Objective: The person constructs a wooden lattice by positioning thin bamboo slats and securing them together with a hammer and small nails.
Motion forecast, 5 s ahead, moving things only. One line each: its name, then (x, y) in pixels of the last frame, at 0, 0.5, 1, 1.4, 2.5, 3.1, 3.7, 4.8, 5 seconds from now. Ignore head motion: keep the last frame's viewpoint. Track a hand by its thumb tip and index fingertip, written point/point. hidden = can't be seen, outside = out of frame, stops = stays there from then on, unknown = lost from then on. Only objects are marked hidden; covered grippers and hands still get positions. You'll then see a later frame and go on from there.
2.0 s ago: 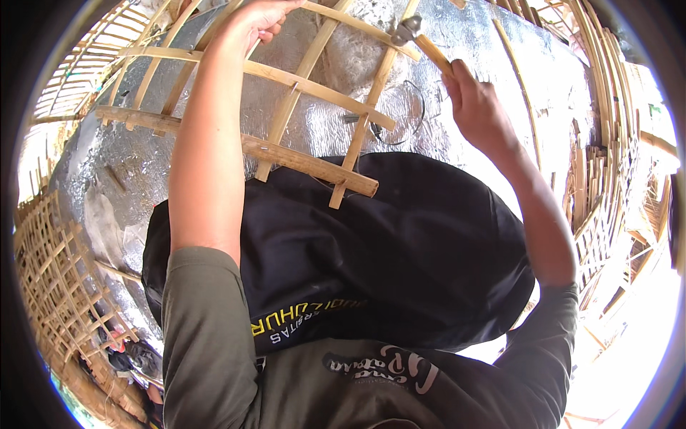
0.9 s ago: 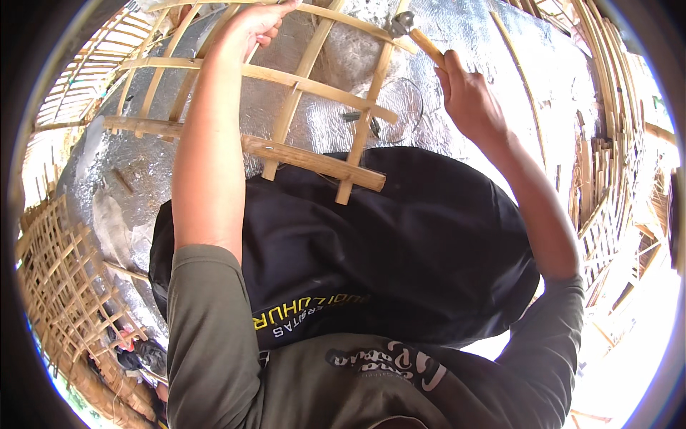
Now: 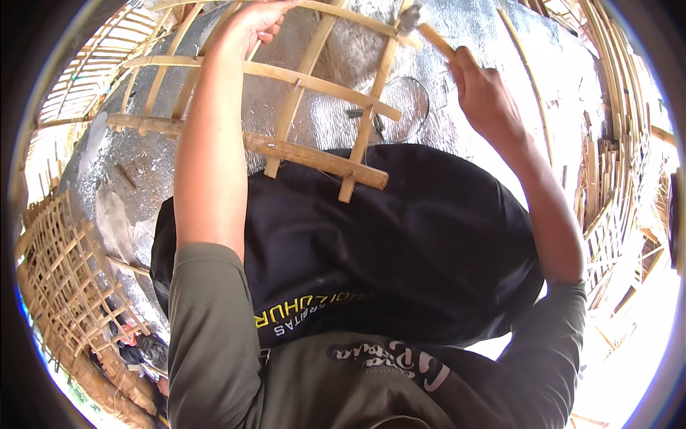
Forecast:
wooden-handled hammer: (448, 51) (446, 42) (482, 40) (447, 47) (446, 38) (465, 31) (504, 65) (506, 61) (487, 47)
right hand: (452, 54)/(459, 55) (446, 55)/(452, 50) (460, 48)/(466, 46) (455, 51)/(459, 45) (449, 51)/(455, 50) (473, 53)/(479, 43) (495, 66)/(490, 74) (515, 69)/(506, 78) (502, 62)/(496, 68)

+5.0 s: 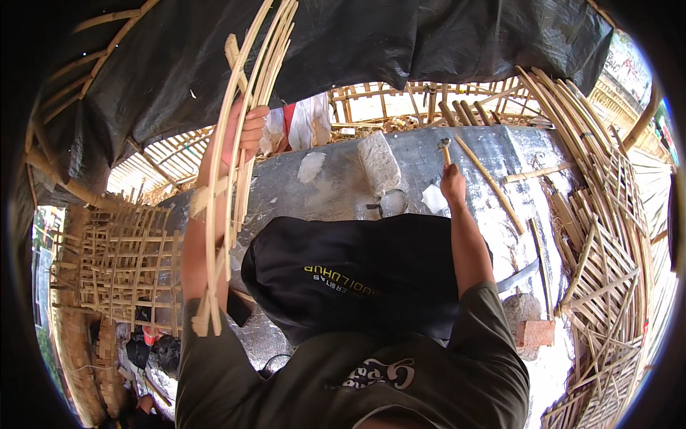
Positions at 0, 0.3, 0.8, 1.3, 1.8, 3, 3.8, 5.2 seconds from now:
bamboo lattice panel: (238, 134) (247, 156) (317, 161) (340, 159) (344, 174) (338, 165) (346, 177) (349, 181)
wooden-handled hammer: (448, 163) (451, 161) (477, 142) (477, 163) (472, 163) (449, 158) (435, 170) (425, 173)
left hand: (263, 96)/(261, 119) (256, 105)/(250, 137) (317, 108)/(295, 135) (354, 130)/(345, 143) (371, 159)/(361, 164) (371, 158)/(356, 158) (370, 163)/(360, 166) (373, 164)/(360, 171)
right hand: (456, 168)/(458, 174) (447, 162)/(451, 165) (472, 145)/(473, 156) (475, 160)/(474, 169) (469, 164)/(471, 173) (447, 163)/(451, 167) (437, 175)/(440, 177) (427, 178)/(431, 179)

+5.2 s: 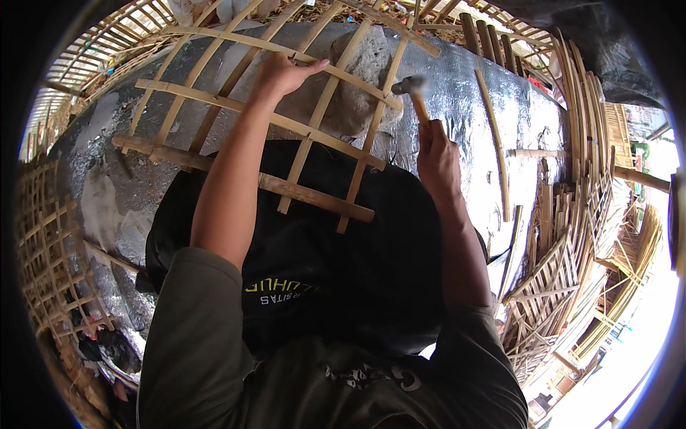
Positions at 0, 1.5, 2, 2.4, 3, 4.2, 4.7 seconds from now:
wooden-handled hammer: (422, 116) (432, 117) (448, 116) (449, 117) (433, 116) (460, 121) (419, 122)
left hand: (324, 65)/(296, 69) (330, 63)/(304, 58) (329, 65)/(299, 69) (332, 67)/(304, 61) stops
right hand: (424, 127)/(429, 131) (431, 129)/(436, 130) (432, 127)/(437, 128) (434, 126)/(440, 131) (425, 128)/(431, 132) (438, 125)/(443, 129) (419, 133)/(424, 136)

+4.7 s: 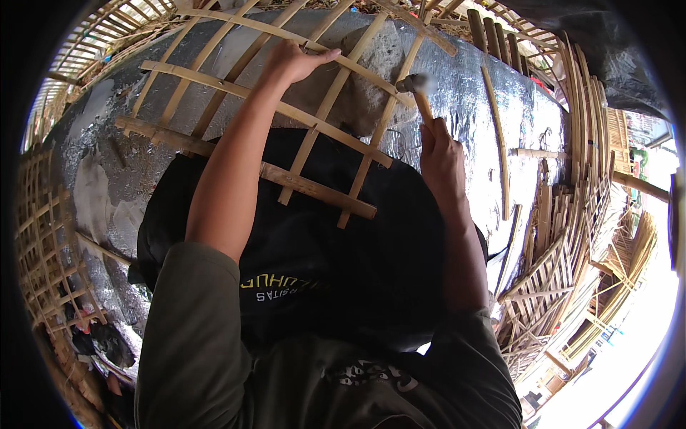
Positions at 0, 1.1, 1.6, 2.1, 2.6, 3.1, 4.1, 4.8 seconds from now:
wooden-handled hammer: (427, 116) (451, 121) (432, 129) (446, 130) (430, 118) (442, 112) (451, 123) (446, 119)
left hand: (341, 53)/(309, 54) (341, 55)/(309, 49) (339, 56)/(309, 53) (341, 55)/(312, 51) (343, 55)/(315, 48) (340, 58)/(311, 50) (336, 57)/(309, 47) (336, 53)/(287, 28)
right hand: (427, 127)/(431, 131) (445, 121)/(440, 136) (433, 123)/(425, 134) (443, 121)/(434, 129) (431, 126)/(434, 130) (437, 124)/(441, 129) (441, 119)/(434, 134) (432, 123)/(427, 137)

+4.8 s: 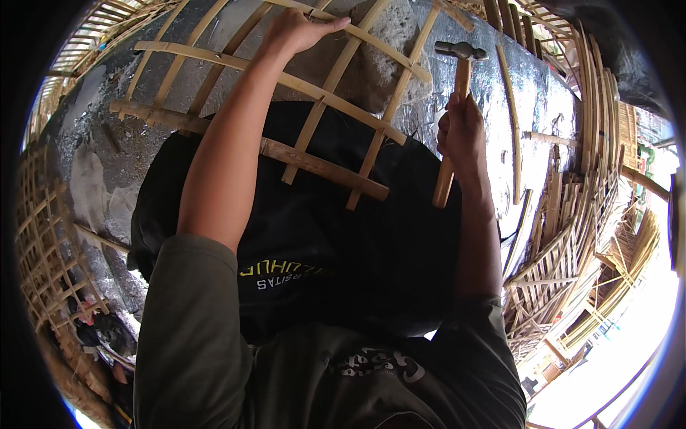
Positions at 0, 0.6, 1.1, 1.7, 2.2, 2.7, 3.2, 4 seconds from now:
wooden-handled hammer: (461, 97) (467, 91) (439, 89) (444, 92) (445, 91) (442, 90) (464, 88) (440, 91)
left hand: (342, 25)/(289, 0) (344, 27)/(308, 11) (338, 28)/(308, 16) (339, 34)/(308, 26) (349, 30)/(318, 21) (343, 31)/(310, 19) (345, 28)/(316, 22) (346, 31)/(316, 20)
right hand: (446, 99)/(441, 115) (449, 100)/(452, 107) (438, 103)/(444, 105) (444, 105)/(450, 109) (438, 106)/(446, 106) (438, 106)/(446, 106) (451, 99)/(459, 105) (442, 101)/(448, 106)

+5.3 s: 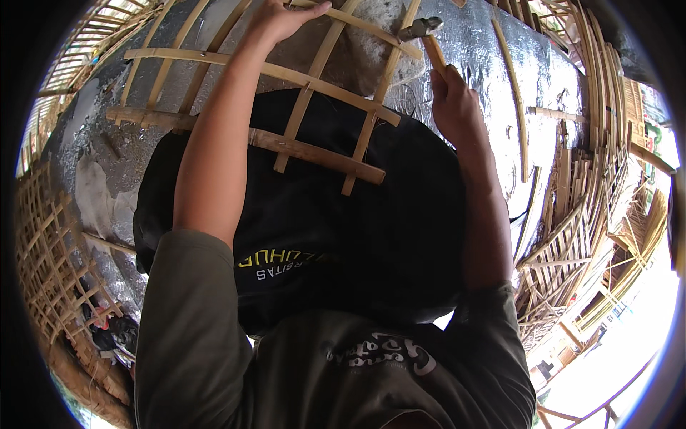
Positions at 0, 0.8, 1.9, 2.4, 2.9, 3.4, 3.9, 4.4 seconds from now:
bamboo lattice panel: (279, 43) (287, 47) (290, 48) (286, 51) stops
wooden-handled hammer: (438, 62) (469, 57) (498, 62) (478, 56) (460, 62) (451, 61) (470, 55) (443, 59)
right hand: (444, 73)/(449, 80) (454, 72)/(456, 80) (485, 67)/(487, 76) (488, 68)/(487, 66) (464, 72)/(466, 75) (454, 74)/(458, 76) (460, 66)/(463, 72) (448, 65)/(452, 66)

